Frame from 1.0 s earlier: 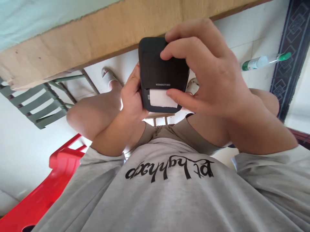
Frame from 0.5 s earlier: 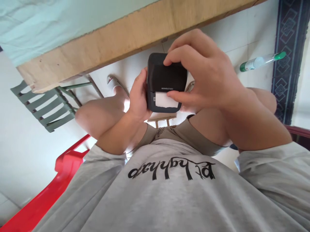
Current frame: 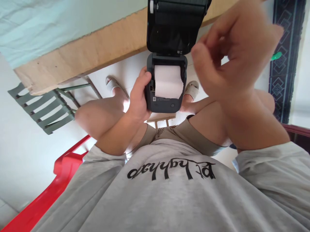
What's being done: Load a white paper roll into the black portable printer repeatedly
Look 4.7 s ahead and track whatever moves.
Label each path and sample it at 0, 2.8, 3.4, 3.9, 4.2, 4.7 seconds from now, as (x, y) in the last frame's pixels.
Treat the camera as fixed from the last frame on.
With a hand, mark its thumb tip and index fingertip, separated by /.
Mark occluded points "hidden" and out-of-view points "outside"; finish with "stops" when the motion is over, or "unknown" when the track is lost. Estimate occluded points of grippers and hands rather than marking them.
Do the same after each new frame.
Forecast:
black portable printer: (167, 82) (149, 81) (166, 85) (163, 84) (161, 81) (166, 79)
white paper roll with wide core: hidden (227, 13) (171, 71) (161, 76) (161, 82) (168, 99)
left hand: (149, 67)/(157, 71) (127, 66)/(138, 74) (152, 69)/(158, 73) (147, 68)/(153, 73) (160, 79)/(154, 71) (169, 90)/(157, 70)
right hand: (195, 48)/(196, 56) (232, 15)/outside (173, 75)/(169, 70) (164, 78)/(161, 81) (172, 88)/(170, 82) (170, 60)/(159, 46)

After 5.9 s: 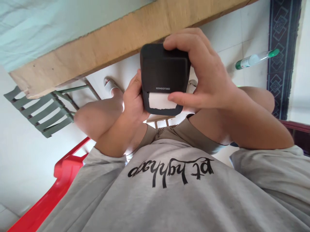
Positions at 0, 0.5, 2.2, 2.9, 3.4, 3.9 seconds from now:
black portable printer: (164, 79) (169, 83) (121, 89) (121, 88) (125, 80) (158, 79)
white paper roll with narrow core: outside outside outside outside outside (194, 39)
left hand: (141, 68)/(151, 75) (157, 72)/(160, 75) (100, 81)/(109, 85) (89, 77)/(107, 87) (101, 69)/(115, 77) (145, 69)/(151, 71)
right hand: (167, 95)/(158, 51) (211, 28)/(200, 44) outside outside outside (188, 65)/(177, 24)

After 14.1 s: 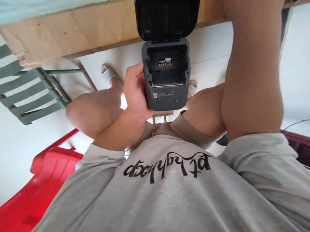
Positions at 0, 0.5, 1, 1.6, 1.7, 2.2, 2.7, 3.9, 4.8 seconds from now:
black portable printer: (167, 74) (173, 73) (182, 78) (186, 81) (186, 81) (183, 75) (192, 78) (188, 60) (195, 74)
white paper roll with wide core: hidden hidden (221, 54) (192, 67) (190, 67) (187, 75) (196, 82) (187, 85) (198, 74)
left hand: (138, 60)/(155, 66) (138, 41)/(177, 65) (160, 52)/(186, 68) (166, 57)/(186, 71) (165, 58)/(185, 71) (175, 60)/(179, 63) (193, 80)/(183, 52) (155, 45)/(177, 33) (187, 54)/(190, 44)

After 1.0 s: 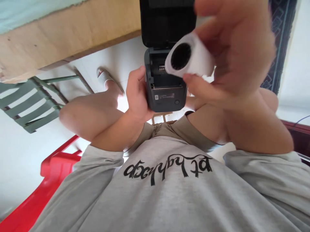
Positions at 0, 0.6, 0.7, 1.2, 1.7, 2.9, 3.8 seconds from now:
black portable printer: (166, 81) (171, 83) (171, 83) (166, 79) (176, 81) (165, 63) (179, 76)
white paper roll with wide core: (189, 58) (173, 70) (172, 70) (167, 79) (177, 86) (165, 92) (182, 75)
left hand: (138, 55)/(168, 70) (146, 60)/(169, 73) (145, 61)/(168, 74) (153, 63)/(159, 66) (175, 83)/(163, 53) (130, 49)/(148, 34) (165, 56)/(170, 43)
right hand: (184, 77)/(173, 34) (177, 72)/(167, 63) (177, 73)/(170, 67) (175, 83)/(171, 86) unknown

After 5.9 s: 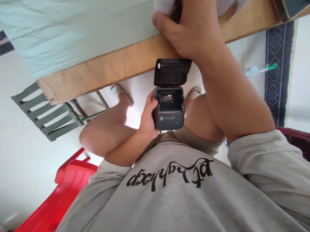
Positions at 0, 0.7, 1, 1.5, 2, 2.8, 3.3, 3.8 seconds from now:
black portable printer: (170, 108) (181, 103) (186, 102) (188, 97) (192, 99) (187, 99) (182, 99) (182, 99)
white paper roll with narrow core: hidden (201, 91) (193, 88) (190, 96) (192, 103) (184, 114) stops
left hand: (156, 97)/(160, 93) (171, 91)/(172, 86) (176, 91)/(176, 83) (180, 88)/(179, 83) (194, 109)/(181, 81) (186, 102)/(176, 78) (180, 102)/(171, 80) (180, 102)/(171, 80)

